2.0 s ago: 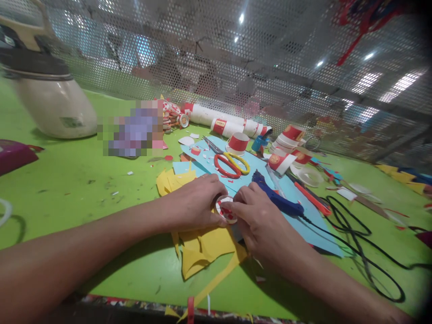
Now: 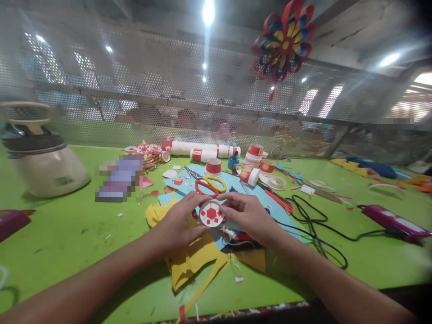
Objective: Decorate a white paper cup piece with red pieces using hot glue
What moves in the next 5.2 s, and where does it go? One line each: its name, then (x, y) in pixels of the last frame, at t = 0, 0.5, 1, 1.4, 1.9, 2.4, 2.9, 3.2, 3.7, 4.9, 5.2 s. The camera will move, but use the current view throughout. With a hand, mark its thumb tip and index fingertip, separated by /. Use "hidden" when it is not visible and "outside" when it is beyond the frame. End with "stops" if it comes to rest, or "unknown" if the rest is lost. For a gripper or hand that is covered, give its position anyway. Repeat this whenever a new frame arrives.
white paper cup disc with red pattern: (211, 214) (207, 221) (206, 226) (206, 227) (207, 226) (209, 229) (207, 221) stops
blue hot glue gun: (237, 206) (237, 206) (243, 205) (245, 200) (258, 177) (250, 187) (251, 186) (250, 187) (246, 190) (243, 196) (241, 200)
left hand: (212, 226)/(217, 201) (210, 235)/(205, 217) (209, 238)/(208, 212) (207, 238)/(206, 219) (210, 241)/(209, 224) (213, 245)/(209, 227) (196, 202)/(192, 204) (171, 176)/(169, 178) (181, 204)/(182, 208) (186, 202)/(184, 205) (187, 202)/(183, 206)
right hand: (220, 209)/(214, 202) (231, 193)/(226, 197) (246, 203)/(244, 197) (254, 209)/(245, 200) (254, 185)/(253, 185) (249, 193)/(246, 206) (249, 192)/(248, 209) (248, 193)/(247, 209) (245, 196)/(245, 211) (241, 203)/(244, 216) (240, 207)/(247, 221)

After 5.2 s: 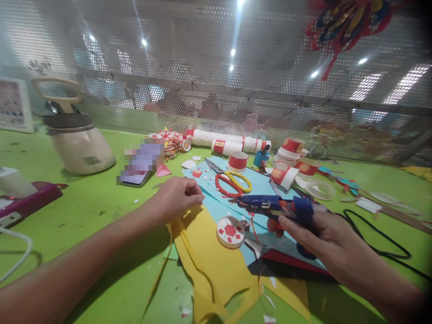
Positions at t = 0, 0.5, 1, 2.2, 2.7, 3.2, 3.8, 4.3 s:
blue hot glue gun: (278, 209) (279, 208) (277, 219) (267, 221) (268, 222) (267, 221) (270, 220) (297, 197)
left hand: (205, 198)/(199, 202) (198, 194)/(199, 198) (212, 218)/(217, 222) (211, 222)/(220, 230) (212, 224)/(219, 232) (214, 223)/(219, 227) (213, 224)/(219, 232) (215, 219)/(219, 219)
right hand: (276, 219)/(282, 238) (276, 218)/(283, 237) (278, 236)/(279, 246) (268, 234)/(280, 251) (271, 236)/(278, 251) (270, 235)/(282, 252) (273, 234)/(286, 251) (291, 212)/(293, 220)

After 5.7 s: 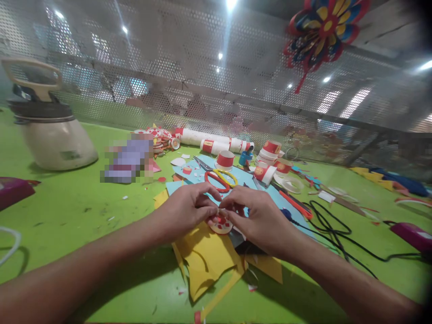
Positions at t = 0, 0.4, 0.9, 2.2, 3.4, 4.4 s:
left hand: (220, 212)/(220, 206) (221, 210)/(221, 206) (213, 217)/(212, 203) (223, 231)/(216, 219) stops
right hand: (226, 211)/(222, 217) (227, 210)/(223, 217) (225, 211)/(223, 220) (222, 217)/(217, 222) (223, 211)/(219, 218) (220, 217)/(218, 226)

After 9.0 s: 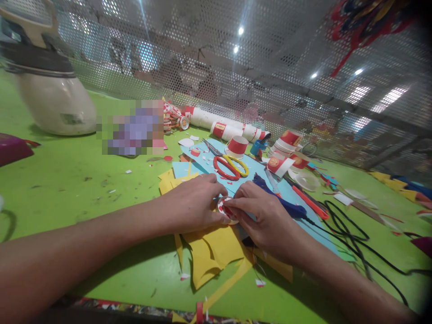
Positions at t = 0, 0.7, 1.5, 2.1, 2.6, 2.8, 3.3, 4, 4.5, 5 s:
white paper cup disc with red pattern: (228, 210) (229, 209) (228, 210) (229, 210) (229, 210) (229, 210) (230, 209) (231, 208) (231, 194) (235, 189)
left hand: (231, 218)/(224, 207) (231, 218)/(226, 204) (232, 217)/(224, 206) (232, 218)/(225, 206) (230, 218)/(224, 207) (230, 218)/(224, 207) (232, 218)/(226, 202) (228, 218)/(223, 203) (232, 201)/(225, 190) (231, 201)/(229, 183)
right hand: (232, 207)/(223, 213) (238, 201)/(227, 201) (237, 206)/(223, 207) (237, 206)/(222, 203) (236, 208)/(224, 211) (237, 208)/(226, 212) (243, 207)/(240, 218) (249, 199)/(234, 196) (245, 195)/(241, 169) (244, 197)/(238, 170)

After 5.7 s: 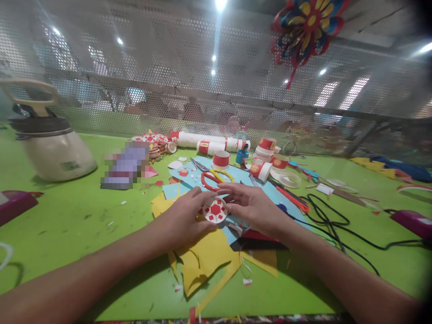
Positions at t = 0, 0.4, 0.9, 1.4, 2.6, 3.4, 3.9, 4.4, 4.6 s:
left hand: (215, 222)/(221, 198) (217, 224)/(213, 215) (209, 222)/(209, 220) (208, 223)/(208, 220) (216, 226)/(208, 217) (196, 186)/(192, 191) (196, 182)/(192, 187) (204, 186)/(184, 202) (214, 202)/(196, 209)
right hand: (225, 206)/(213, 190) (222, 209)/(220, 214) (217, 218)/(217, 227) (219, 219)/(218, 230) (225, 205)/(225, 210) (241, 244)/(228, 253) (244, 246)/(240, 258) (265, 171)/(258, 168) (266, 189)/(257, 183)

